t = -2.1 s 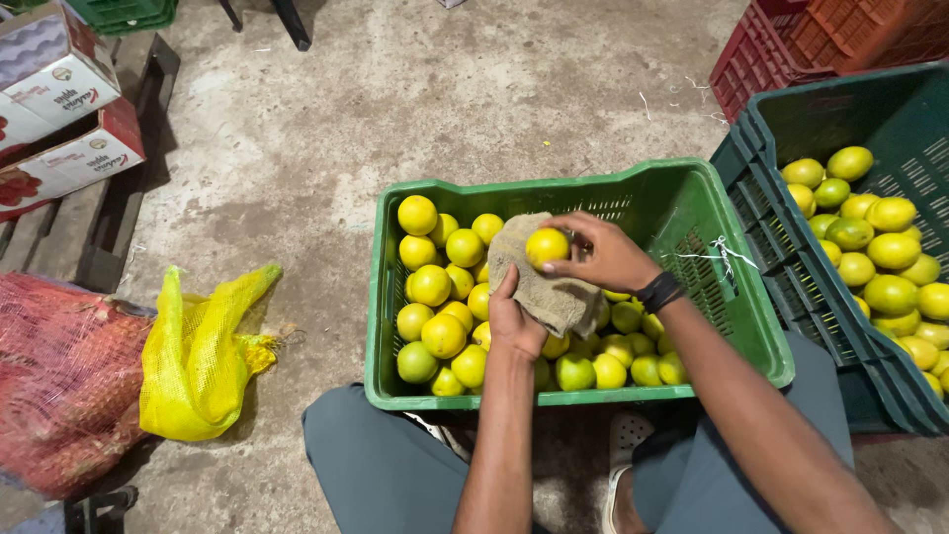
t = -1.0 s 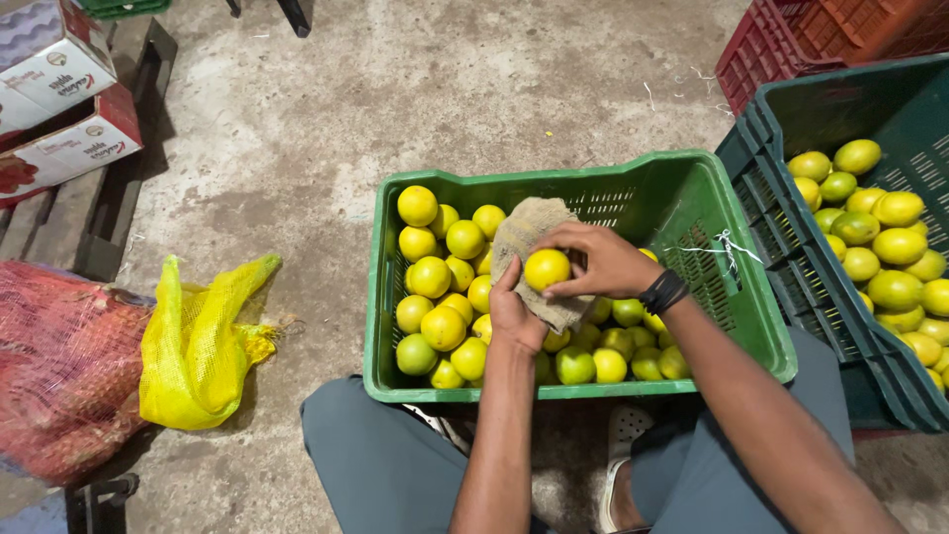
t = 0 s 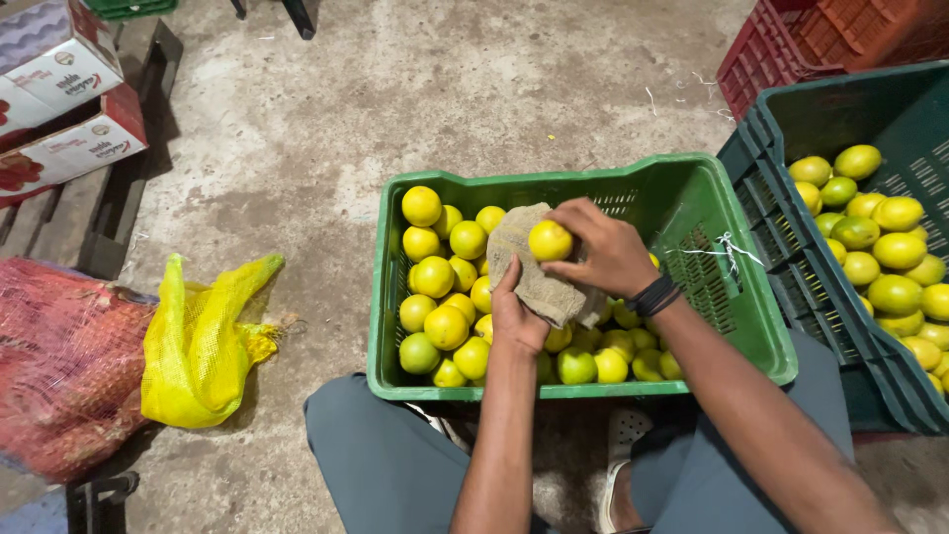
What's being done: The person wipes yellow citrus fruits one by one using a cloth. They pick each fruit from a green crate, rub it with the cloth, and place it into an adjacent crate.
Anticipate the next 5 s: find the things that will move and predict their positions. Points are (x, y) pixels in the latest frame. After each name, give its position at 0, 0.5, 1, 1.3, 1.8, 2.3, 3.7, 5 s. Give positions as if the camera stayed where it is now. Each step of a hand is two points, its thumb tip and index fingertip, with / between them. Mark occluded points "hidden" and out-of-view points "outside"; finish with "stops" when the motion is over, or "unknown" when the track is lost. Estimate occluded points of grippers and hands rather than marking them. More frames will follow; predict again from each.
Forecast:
yellow citrus fruit: (550, 240) (549, 234) (539, 265) (552, 233) (563, 267) (551, 263) (551, 280) (535, 276)
right hand: (547, 268)/(553, 216) (549, 264)/(551, 205) (549, 291)/(533, 244) (552, 263)/(549, 210) (566, 290)/(551, 239) (546, 286)/(536, 240) (551, 305)/(542, 262) (540, 295)/(532, 260)

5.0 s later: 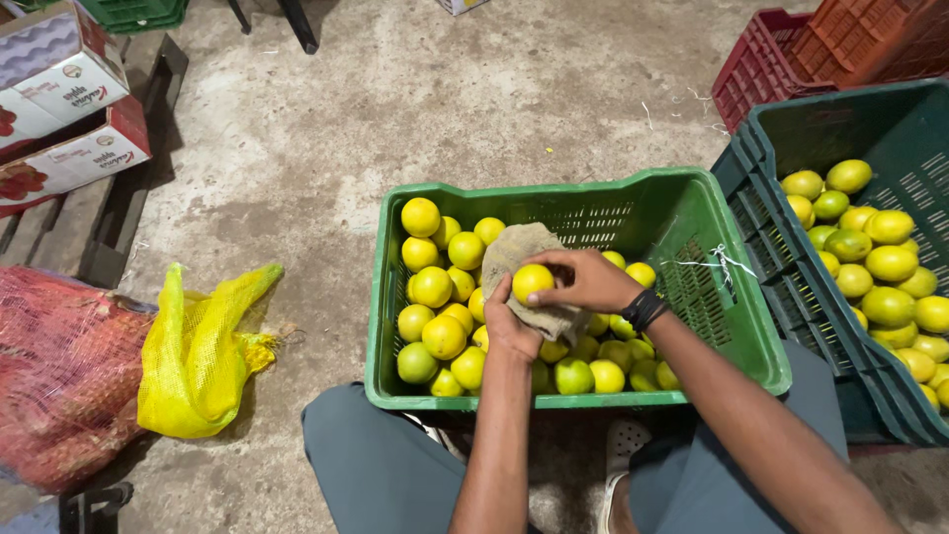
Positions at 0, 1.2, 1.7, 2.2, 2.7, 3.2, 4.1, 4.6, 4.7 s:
beige cloth: (528, 277) (523, 273) (507, 270) (507, 272) (515, 271) (504, 267) (506, 270) (502, 262) (500, 262)
yellow citrus fruit: (532, 283) (859, 263) stops
yellow citrus fruit: hidden hidden hidden hidden (530, 239) (516, 277) (517, 262) (515, 282) (513, 278)
left hand: (507, 272)/(535, 258) (491, 275)/(510, 257) (471, 282)/(488, 256) (472, 282)/(488, 256) (481, 278)/(503, 257) (485, 266)/(508, 249) (483, 271)/(508, 252) (475, 273)/(507, 252) (474, 273)/(502, 252)
right hand: (537, 302)/(529, 267) (615, 193)/(601, 205) (579, 321)/(583, 318) (586, 298)/(583, 297) (532, 259)/(535, 221) (521, 294)/(512, 259) (523, 280)/(520, 244) (513, 300)/(499, 265) (513, 294)/(503, 253)

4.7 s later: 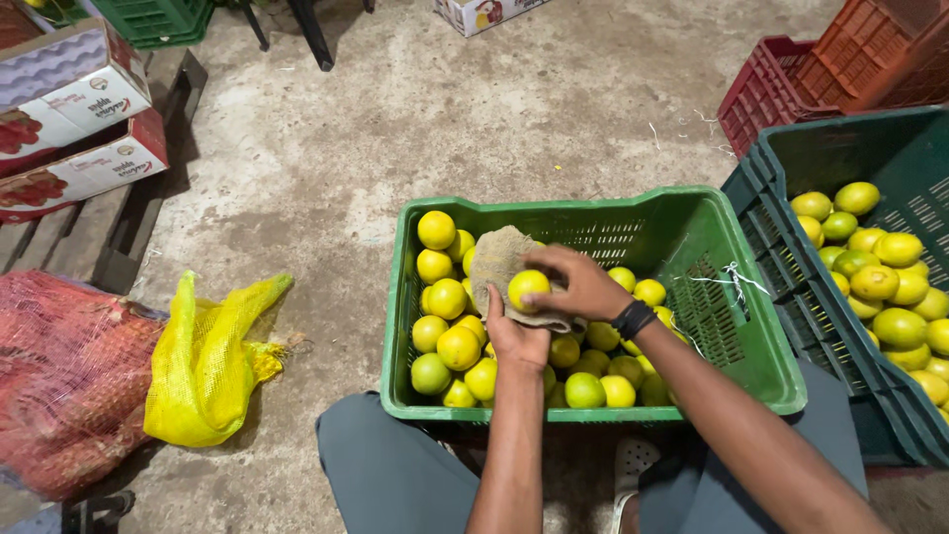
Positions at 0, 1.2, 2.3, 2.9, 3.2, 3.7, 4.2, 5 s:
beige cloth: (513, 274) (521, 276) (541, 281) (542, 281) stops
yellow citrus fruit: (528, 291) (538, 265) (554, 270) (553, 292) (550, 287) (554, 295) (559, 299) (550, 303)
left hand: (488, 285)/(516, 265) (494, 284)/(520, 262) (510, 279)/(537, 259) (514, 281)/(543, 265) (511, 282)/(540, 264) (515, 277)/(553, 261) (518, 281)/(550, 267) (515, 279)/(550, 271)
right hand: (528, 307)/(518, 266) (542, 292)/(537, 245) (562, 295)/(547, 245) (558, 312)/(547, 264) (560, 309)/(546, 257) (560, 320)/(542, 272) (564, 317)/(546, 274) (559, 325)/(540, 280)

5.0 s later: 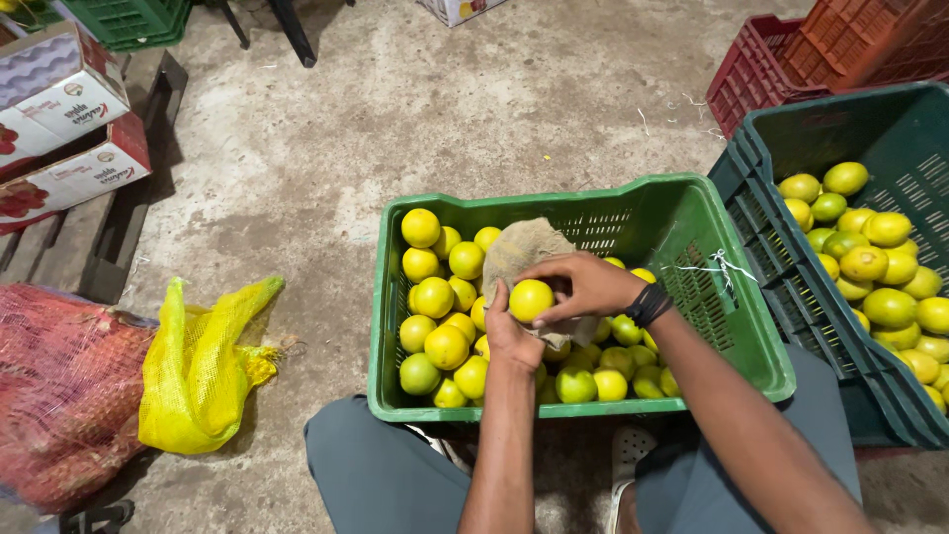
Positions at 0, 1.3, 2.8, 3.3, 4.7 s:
beige cloth: (531, 273) (523, 279) (523, 281) (518, 286) (515, 284)
yellow citrus fruit: (531, 300) (524, 294) (528, 305) (526, 291) (523, 281)
left hand: (497, 277)/(533, 267) (493, 281)/(525, 267) (494, 282)/(526, 268) (492, 286)/(520, 268) (488, 285)/(508, 264)
right hand: (541, 322)/(520, 277) (530, 316)/(512, 273) (523, 322)/(503, 285) (532, 309)/(516, 268) (531, 310)/(513, 256)

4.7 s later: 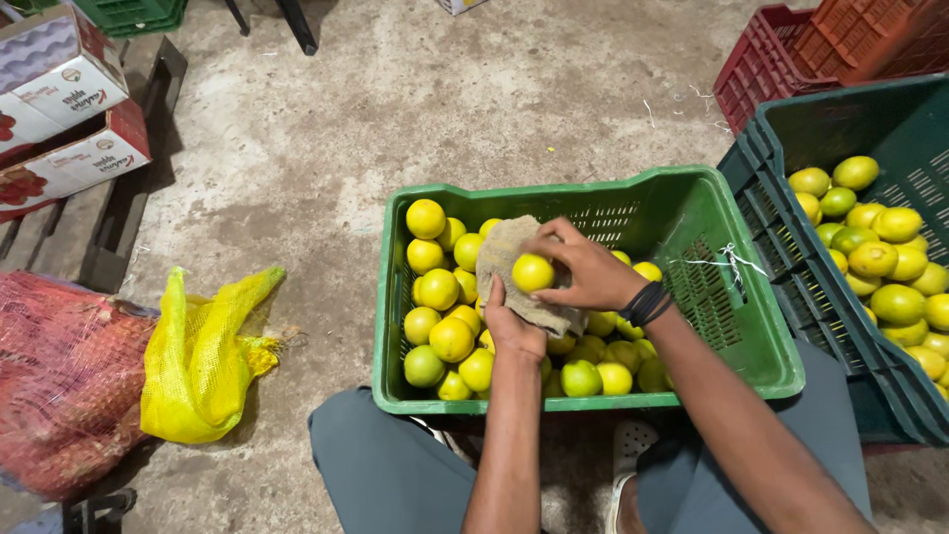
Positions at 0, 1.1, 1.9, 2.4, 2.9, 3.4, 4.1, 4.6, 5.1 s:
beige cloth: (522, 274) (532, 275) (527, 285) (542, 274) (495, 239) (490, 228) (509, 252) (504, 243) (501, 243)
yellow citrus fruit: (532, 271) (531, 291) (537, 275) (774, 154) hidden hidden hidden hidden hidden
left hand: (495, 275)/(515, 254) (501, 279)/(531, 265) (503, 278)/(526, 259) (497, 276)/(521, 256) (457, 243)/(476, 222) (457, 221)/(473, 203) (479, 246)/(510, 239) (473, 242)/(506, 231) (474, 250)/(501, 233)
right hand: (540, 301)/(522, 246) (528, 309)/(513, 273) (540, 303)/(522, 254) (754, 171)/(795, 134) (580, 265)/(567, 236) (557, 299)/(555, 269) (522, 300)/(506, 259) (523, 290)/(511, 254) (527, 276)/(517, 243)

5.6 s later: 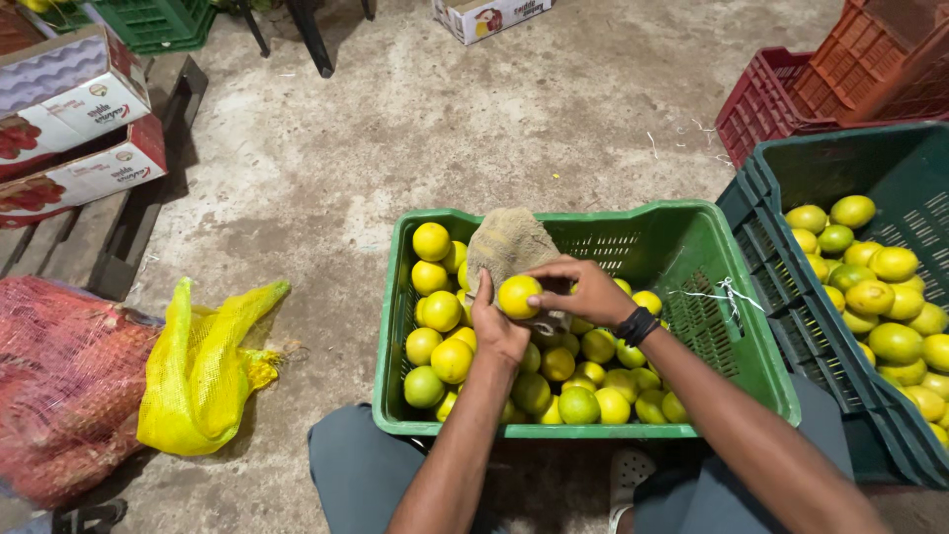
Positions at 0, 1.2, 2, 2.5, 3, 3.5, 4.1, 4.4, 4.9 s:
yellow citrus fruit: (519, 297) (520, 277) (539, 279) (547, 266) (538, 259) (541, 256) (535, 275) (552, 262) (551, 261)
right hand: (530, 305)/(520, 275) (527, 274)/(527, 240) (543, 301)/(533, 260) (550, 292)/(548, 247) (548, 285)/(550, 239) (542, 281)/(556, 242) (534, 289)/(536, 255) (541, 284)/(553, 242) (540, 281)/(555, 242)

